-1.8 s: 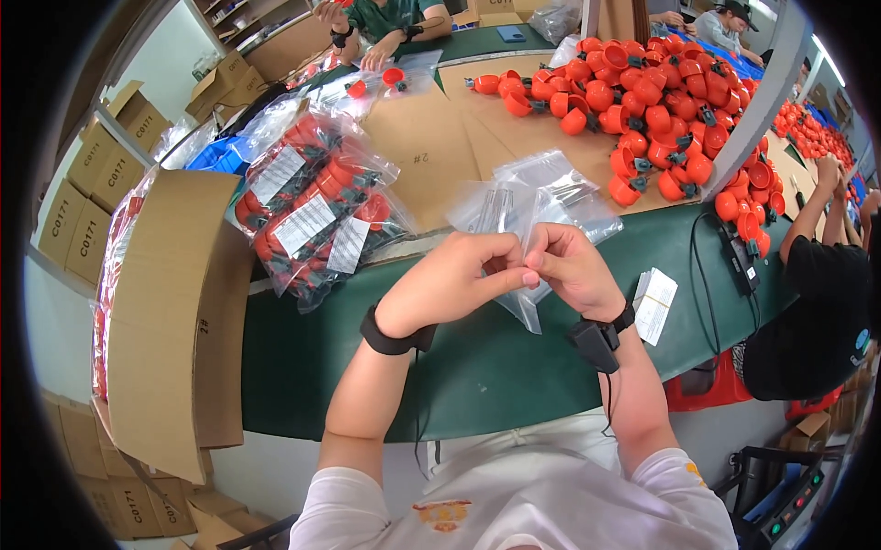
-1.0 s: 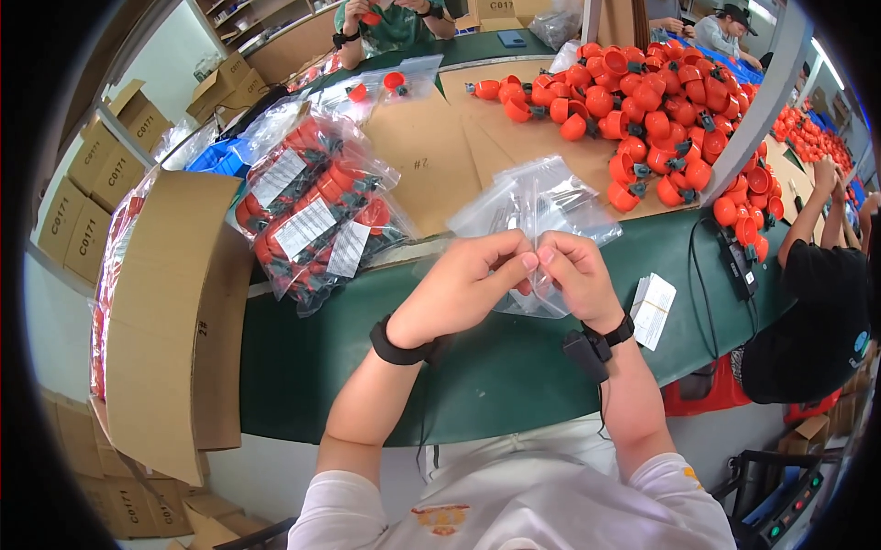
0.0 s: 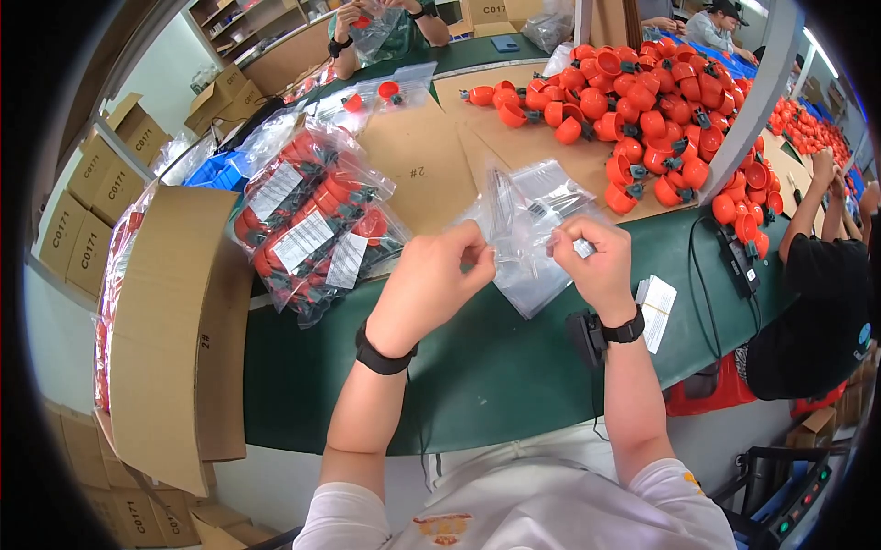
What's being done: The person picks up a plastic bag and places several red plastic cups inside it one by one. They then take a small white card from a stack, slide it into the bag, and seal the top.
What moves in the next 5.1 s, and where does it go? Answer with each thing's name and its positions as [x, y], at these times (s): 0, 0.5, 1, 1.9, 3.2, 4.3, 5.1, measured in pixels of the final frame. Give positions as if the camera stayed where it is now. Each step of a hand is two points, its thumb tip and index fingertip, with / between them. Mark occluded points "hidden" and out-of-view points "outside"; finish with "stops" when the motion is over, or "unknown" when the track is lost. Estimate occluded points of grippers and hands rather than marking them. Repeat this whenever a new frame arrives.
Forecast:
clear plastic zip bag: [515, 234] [500, 238] [512, 239] [535, 321] [449, 302] [487, 263] [504, 282]
red plastic cup with black valve: [619, 201] [619, 201] [619, 201] [619, 201] [541, 264] [446, 224] [492, 278]
left hand: [486, 255]/[474, 255] [484, 258]/[468, 261] [469, 252]/[453, 259] [503, 308]/[509, 287] [474, 258]/[468, 254] [480, 236]/[470, 201] [491, 239]/[484, 200]
right hand: [553, 232]/[561, 244] [522, 247]/[537, 271] [554, 235]/[575, 253] [574, 265]/[573, 291] [576, 282]/[582, 249] [506, 247]/[498, 210] [510, 214]/[511, 207]

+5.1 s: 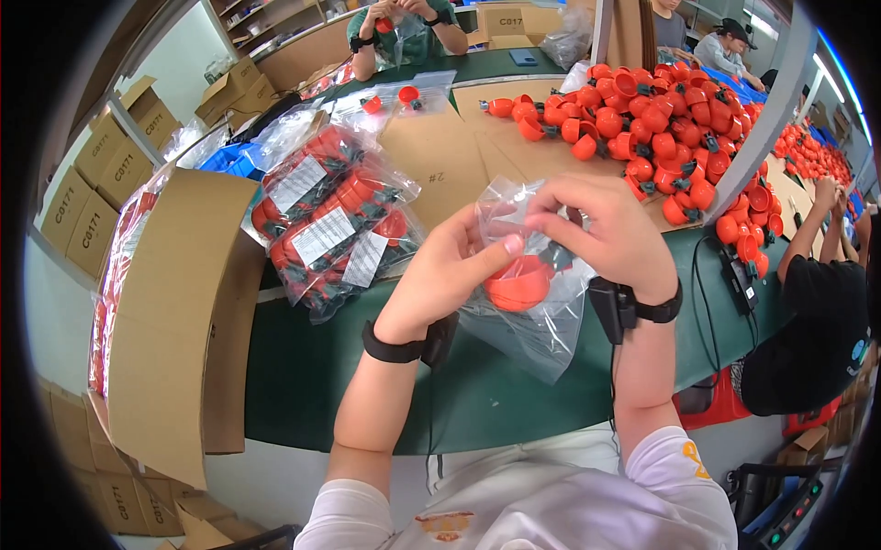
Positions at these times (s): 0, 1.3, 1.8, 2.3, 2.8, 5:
clear plastic zip bag: [530, 286] [545, 235] [540, 246] [504, 225] [512, 223] [555, 272]
red plastic cup with black valve: [518, 282] [497, 242] [512, 253] [478, 234] [489, 231] [525, 258]
red plastic cup with black valve: [639, 186] [639, 186] [639, 186] [639, 186] [635, 191] [536, 247]
left hand: [522, 245]/[512, 208] [530, 285]/[508, 210] [532, 288]/[516, 213] [512, 266]/[479, 194] [520, 265]/[490, 190] [566, 281]/[545, 230]
right hand: [543, 222]/[542, 216] [567, 311]/[554, 249] [540, 286]/[522, 261] [671, 168]/[660, 153] [644, 207]/[636, 192] [579, 272]/[560, 249]

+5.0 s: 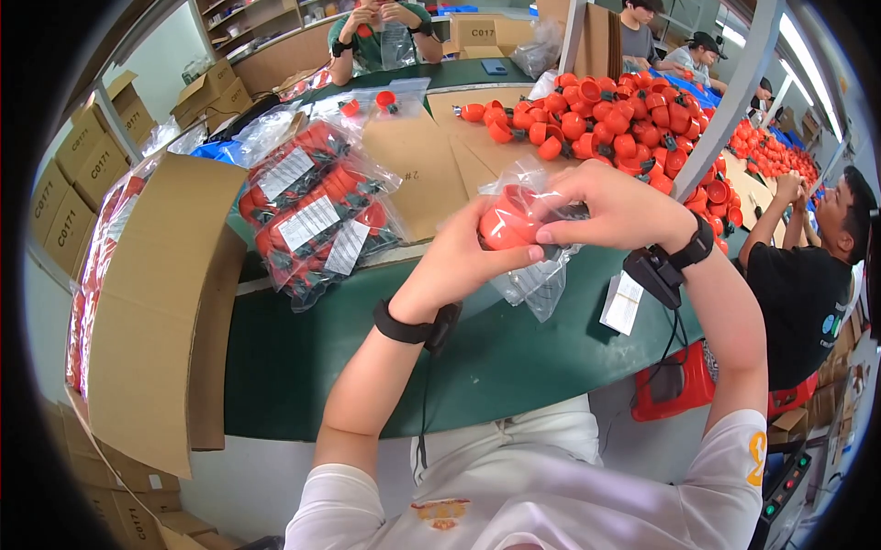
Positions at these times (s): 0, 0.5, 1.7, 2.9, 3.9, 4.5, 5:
clear plastic zip bag: [530, 245] [535, 248] [544, 248] [531, 258] [501, 240] [512, 252] [506, 252]
red plastic cup with black valve: [501, 236] [505, 241] [507, 268] [507, 270] [477, 237] [482, 245] [483, 244]
red plastic cup with black valve: [516, 212] [515, 223] [507, 232] [504, 236] [494, 217] [496, 228] [497, 230]
red plastic cup with black valve: [638, 198] [638, 198] [638, 198] [638, 198] [638, 198] [602, 212] [584, 216]
left hand: [540, 251]/[519, 212] [549, 265]/[513, 210] [544, 256]/[522, 211] [547, 265]/[521, 219] [522, 248]/[482, 189] [517, 259]/[489, 198] [524, 261]/[488, 202]
right hand: [552, 241]/[534, 224] [561, 235]/[531, 223] [551, 225]/[558, 223] [534, 252]/[554, 267] [670, 136]/[659, 138] [593, 205]/[609, 218] [584, 244]/[597, 223]

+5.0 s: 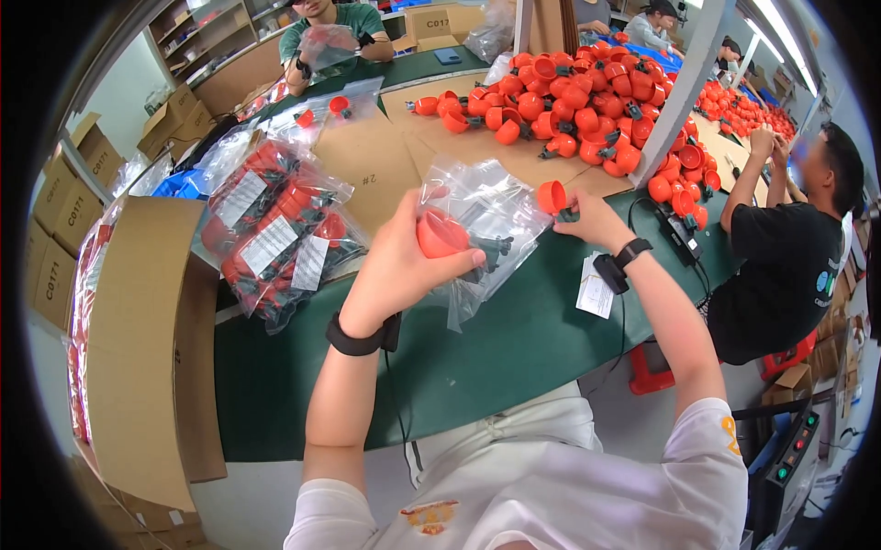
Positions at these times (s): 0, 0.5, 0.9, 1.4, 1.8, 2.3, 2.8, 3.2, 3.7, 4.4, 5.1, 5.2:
clear plastic zip bag: [463, 250] [468, 265] [494, 269] [497, 266] [503, 266] [495, 272] [478, 292] [479, 288] [471, 284] [469, 284] [487, 273] [490, 273]
red plastic cup with black valve: [438, 245] [450, 256] [466, 268] [464, 281] [472, 286] [476, 276] [469, 294] [454, 298] [448, 295] [444, 295] [455, 304] [457, 305]
red plastic cup with black valve: [443, 231] [454, 243] [467, 252] [463, 245] [470, 249] [473, 255] [465, 262] [456, 257] [450, 251] [450, 251] [471, 264] [475, 267]
red plastic cup with black valve: [552, 198] [546, 217] [492, 237] [478, 222] [484, 230] [482, 237] [469, 238] [461, 240] [454, 235] [454, 235] [477, 250] [481, 252]
red plastic cup with black valve: [628, 158] [628, 158] [628, 158] [628, 158] [628, 158] [628, 158] [628, 158] [621, 160] [616, 162] [554, 229] [537, 237] [523, 236]
left hand: [481, 258]/[440, 199] [484, 277]/[455, 204] [505, 289]/[475, 221] [504, 258]/[479, 214] [513, 265]/[486, 226] [518, 272]/[482, 222] [511, 264]/[481, 210] [500, 267]/[462, 207] [494, 260]/[455, 202] [493, 262]/[455, 200] [506, 284]/[478, 209] [511, 287]/[484, 212]
right hand: [555, 226]/[567, 203] [601, 208]/[587, 184] [546, 252]/[537, 231] [534, 239]/[549, 218] [531, 195]/[539, 209] [501, 239]/[509, 251] [479, 247]/[497, 256] [592, 121]/[581, 127] [617, 168]/[614, 144] [570, 245]/[566, 220] [575, 223]/[572, 212] [563, 223]/[557, 216]

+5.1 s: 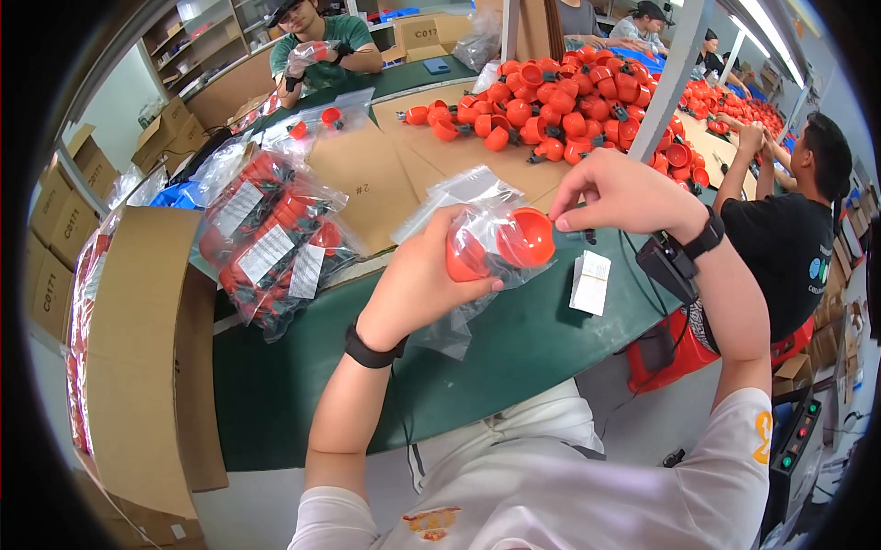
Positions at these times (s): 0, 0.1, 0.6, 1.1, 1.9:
clear plastic zip bag: [479, 275] [482, 275] [492, 291] [495, 297] [481, 305]
red plastic cup with black valve: [449, 305] [451, 306] [459, 312] stops
red plastic cup with black valve: [526, 238] [512, 238] [483, 229] [483, 233] [476, 238]
left hand: [498, 285]/[468, 213] [502, 288]/[474, 215] [511, 283]/[482, 214] [516, 276]/[486, 218] [513, 273]/[481, 233]
right hand: [563, 222]/[559, 213] [551, 223]/[545, 217] [525, 216]/[515, 218] [528, 222]/[515, 227] [514, 244]/[516, 245]

